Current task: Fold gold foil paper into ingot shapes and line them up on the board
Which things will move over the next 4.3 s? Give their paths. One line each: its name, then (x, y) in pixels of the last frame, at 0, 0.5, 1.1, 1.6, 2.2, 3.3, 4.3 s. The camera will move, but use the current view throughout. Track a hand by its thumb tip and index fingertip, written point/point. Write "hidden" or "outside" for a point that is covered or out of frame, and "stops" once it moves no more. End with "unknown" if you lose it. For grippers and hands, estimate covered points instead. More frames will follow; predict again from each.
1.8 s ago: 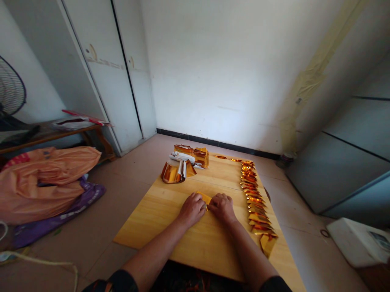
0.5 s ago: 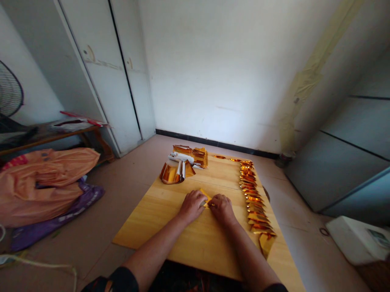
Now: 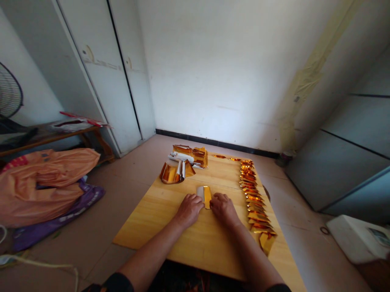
right hand: (212, 205)/(209, 206) (206, 213)/(202, 211) (203, 209)/(202, 209) (202, 210)/(201, 209) (206, 206)/(205, 208) (207, 202)/(207, 203) (211, 202)/(207, 203)

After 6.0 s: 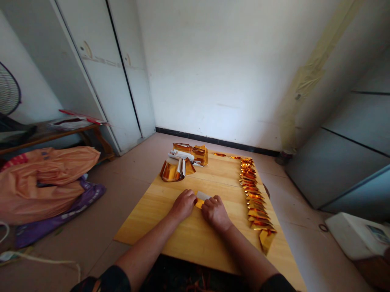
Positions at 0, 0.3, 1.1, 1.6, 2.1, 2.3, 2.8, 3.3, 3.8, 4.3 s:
left hand: (194, 199)/(196, 203) (195, 200)/(196, 203) (198, 201)/(197, 203) (195, 201)/(196, 203) (196, 200)/(195, 203) (197, 201)/(196, 204) (196, 205)/(199, 204) stops
right hand: (203, 207)/(204, 212) (203, 208)/(205, 211) (204, 206)/(206, 207) (205, 199)/(207, 203) (203, 202)/(204, 206) (208, 203)/(209, 206) (209, 199)/(208, 201) (207, 196)/(209, 198) stops

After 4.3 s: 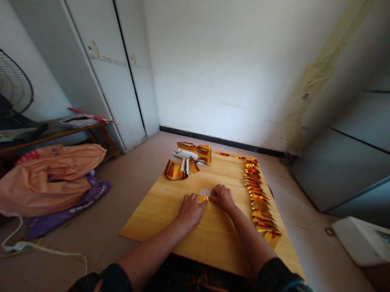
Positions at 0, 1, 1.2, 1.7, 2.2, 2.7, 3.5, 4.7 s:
left hand: (202, 205)/(206, 201) (202, 205)/(206, 202) (203, 206)/(206, 201) (199, 198)/(200, 198) (197, 199)/(198, 199) (198, 201)/(201, 196) (199, 202)/(200, 198) (199, 204)/(198, 199)
right hand: (211, 196)/(213, 196) (212, 198)/(213, 195) (217, 193)/(213, 191) (207, 208)/(205, 209) (207, 210)/(204, 203) (203, 202)/(200, 203) (202, 198)/(202, 200) (207, 195)/(208, 194)

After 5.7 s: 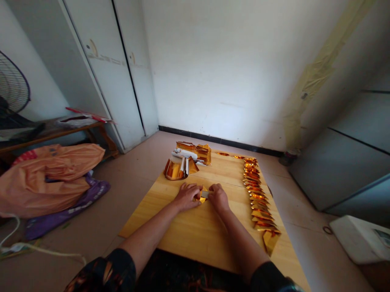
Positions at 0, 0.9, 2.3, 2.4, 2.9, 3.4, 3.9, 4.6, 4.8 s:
gold foil paper: (203, 195) (201, 196) (205, 192) (206, 192) (205, 190) stops
left hand: (200, 203)/(199, 198) (192, 200)/(199, 193) (201, 198)/(202, 195) (201, 196)/(202, 196) (198, 192)/(202, 191) (196, 189)/(201, 186) (196, 188)/(201, 182) (196, 187)/(202, 187) (197, 187)/(202, 188)
right hand: (212, 195)/(209, 192) (205, 201)/(205, 203) (209, 199)/(209, 199) (210, 198)/(209, 198) (211, 192)/(210, 195) (212, 190)/(211, 191) (211, 188)/(211, 190) stops

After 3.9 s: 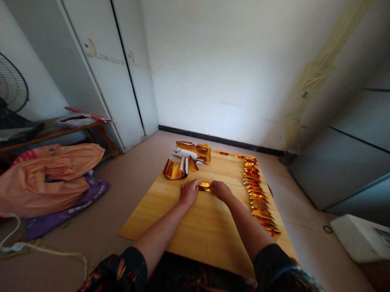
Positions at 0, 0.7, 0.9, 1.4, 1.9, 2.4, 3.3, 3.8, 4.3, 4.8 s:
right hand: (211, 188)/(211, 189) (211, 186)/(212, 187) (211, 186)/(212, 186) (209, 186)/(209, 187) (199, 188)/(209, 183) (210, 189)/(210, 187) (209, 189)/(210, 187) (211, 186)/(209, 187) (207, 188)/(206, 188) (207, 186)/(208, 190)

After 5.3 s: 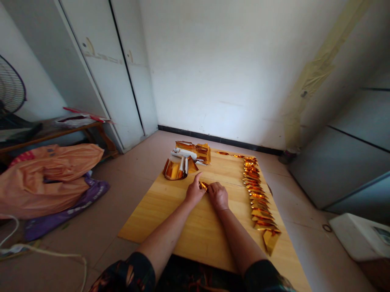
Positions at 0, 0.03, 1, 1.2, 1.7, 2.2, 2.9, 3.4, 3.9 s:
left hand: (203, 189)/(201, 173) (203, 189)/(201, 173) (204, 190)/(207, 179) (204, 191)/(209, 182) (202, 190)/(209, 182) (201, 186)/(204, 177) (207, 187)/(193, 171) (205, 188)/(195, 170) (205, 188)/(201, 174)

